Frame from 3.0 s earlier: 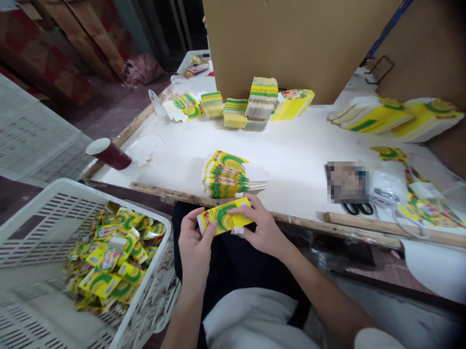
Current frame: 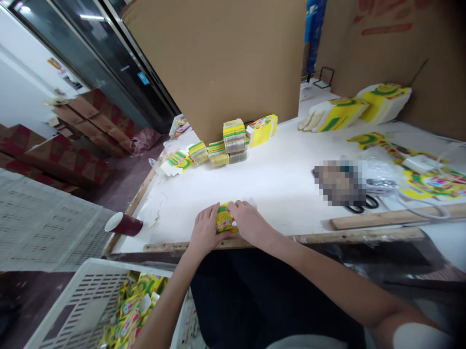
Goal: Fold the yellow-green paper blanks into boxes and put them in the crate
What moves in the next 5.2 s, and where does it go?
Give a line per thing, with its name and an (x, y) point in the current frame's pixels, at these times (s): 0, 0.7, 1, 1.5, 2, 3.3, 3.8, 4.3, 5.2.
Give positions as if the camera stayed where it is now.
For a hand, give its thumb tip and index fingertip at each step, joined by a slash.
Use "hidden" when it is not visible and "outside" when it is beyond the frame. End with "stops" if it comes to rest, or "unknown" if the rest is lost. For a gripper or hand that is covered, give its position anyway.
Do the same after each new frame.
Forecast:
yellow-green paper box: (226, 212) (208, 211) (188, 255) (209, 245) (223, 253) (232, 262) (232, 262) (220, 271) (220, 267)
left hand: (230, 230)/(221, 204) (204, 234)/(167, 215) (161, 255)/(189, 240) (196, 243)/(198, 240) (239, 268)/(214, 233) (244, 269)/(229, 246) (237, 273)/(228, 249) (231, 278)/(217, 253) (226, 271)/(211, 252)
right hand: (237, 221)/(229, 213) (232, 220)/(227, 205) (218, 277)/(208, 261) (230, 243)/(225, 247) (236, 259)/(224, 262) (241, 273)/(222, 267) (251, 268)/(229, 260) (234, 285)/(214, 273) (232, 277)/(213, 242)

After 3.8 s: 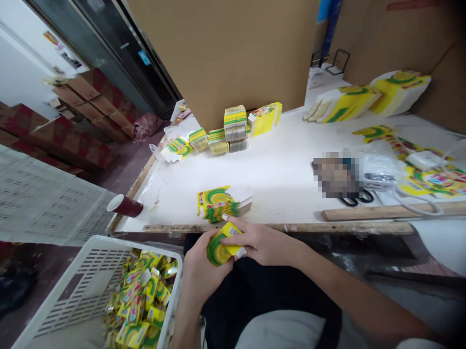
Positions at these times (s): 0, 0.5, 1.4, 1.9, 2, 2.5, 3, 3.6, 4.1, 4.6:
yellow-green paper box: (224, 243) (212, 250) (211, 247) (208, 240) (208, 242) (213, 242) (215, 243) (216, 245) (220, 245) (222, 244)
left hand: (228, 254)/(221, 232) (222, 258)/(211, 235) (218, 251)/(204, 233) (200, 245)/(194, 238) (201, 245)/(197, 238) (208, 248)/(205, 242) (213, 247)/(211, 243) (214, 249)/(212, 242) (216, 248)/(216, 244) (219, 246)/(218, 243)
right hand: (241, 250)/(220, 241) (224, 263)/(206, 251) (222, 256)/(206, 224) (227, 250)/(218, 240) (230, 248)/(220, 243) (230, 250)/(222, 242) (231, 244)/(219, 230) (227, 248)/(219, 217) (226, 244)/(219, 219) (234, 232)/(218, 224)

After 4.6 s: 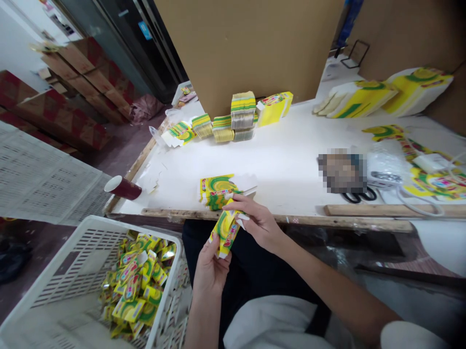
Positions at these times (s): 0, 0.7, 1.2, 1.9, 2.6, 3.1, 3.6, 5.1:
yellow-green paper box: (226, 230) (225, 228) (229, 224) (232, 225) (175, 259) (128, 286) stops
yellow-green paper box: hidden hidden hidden hidden (219, 185) (200, 210) (189, 243) (218, 235)
left hand: (220, 232)/(220, 229) (219, 235)/(215, 228) (227, 236)/(221, 226) (230, 239)/(224, 230) unknown
right hand: (239, 218)/(223, 210) (239, 222)/(230, 218) (241, 224)/(236, 211) (243, 221)/(241, 213) (237, 190)/(229, 185) (224, 220)/(220, 206) (209, 263)/(206, 241) (228, 238)/(212, 240)

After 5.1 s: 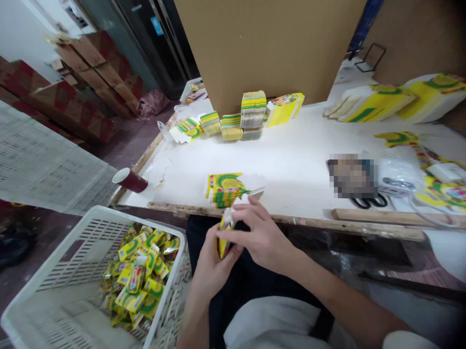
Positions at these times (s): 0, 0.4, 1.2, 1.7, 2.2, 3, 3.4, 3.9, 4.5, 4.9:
left hand: (239, 243)/(231, 224) (241, 237)/(220, 223) (244, 238)/(226, 220) (243, 237)/(225, 218) (239, 237)/(219, 211) (239, 235)/(221, 210) (240, 234)/(222, 211) stops
right hand: (237, 234)/(221, 235) (236, 226)/(236, 194) (240, 224)/(229, 224) (240, 224)/(231, 226) (244, 219)/(239, 232) (245, 221)/(234, 208) (245, 221)/(234, 206) (245, 221)/(234, 207) (243, 220)/(235, 212) (245, 220)/(236, 212)

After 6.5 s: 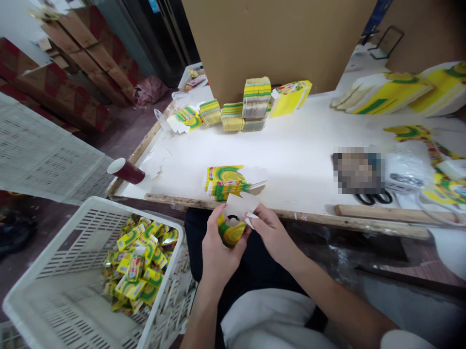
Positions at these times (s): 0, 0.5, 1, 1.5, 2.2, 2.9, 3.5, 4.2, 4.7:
yellow-green paper box: (234, 223) (234, 223) (234, 223) (242, 229) (243, 233) stops
left hand: (244, 232)/(223, 207) (246, 233)/(224, 206) (248, 232)/(226, 206) (249, 238)/(234, 213) (248, 245)/(237, 222) (251, 248)/(239, 222) (250, 248)/(238, 219) (250, 248)/(239, 220) (252, 249)/(242, 221)
right hand: (245, 215)/(235, 206) (245, 215)/(236, 205) (246, 214)/(236, 204) (241, 220)/(239, 223) (241, 233)/(231, 217) (234, 241)/(228, 207) (246, 232)/(230, 205) (244, 235)/(229, 208) (246, 232)/(231, 210)

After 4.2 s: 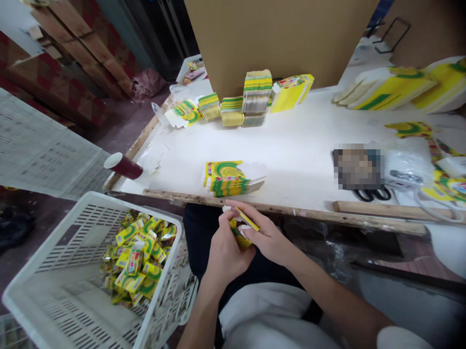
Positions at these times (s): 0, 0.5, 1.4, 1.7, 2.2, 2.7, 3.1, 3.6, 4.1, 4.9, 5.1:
yellow-green paper box: (242, 230) (243, 231) (239, 229) (232, 226) (234, 226) (234, 227) (238, 230) (237, 227) (240, 224) stops
left hand: (248, 243)/(237, 215) (250, 244)/(241, 216) (243, 235)/(229, 215) (240, 232)/(221, 214) (240, 232)/(223, 215) (241, 234)/(224, 215) (245, 237)/(227, 216) (244, 234)/(227, 212) (245, 234)/(233, 213) (247, 236)/(237, 213) (249, 235)/(238, 212)
right hand: (243, 230)/(228, 203) (244, 227)/(230, 206) (244, 221)/(231, 207) (244, 227)/(229, 210) (244, 226)/(228, 209) (242, 224)/(228, 213) (254, 229)/(246, 230) (244, 225)/(237, 226) (248, 203)/(226, 208) (245, 205)/(230, 207) (245, 206)/(231, 208)

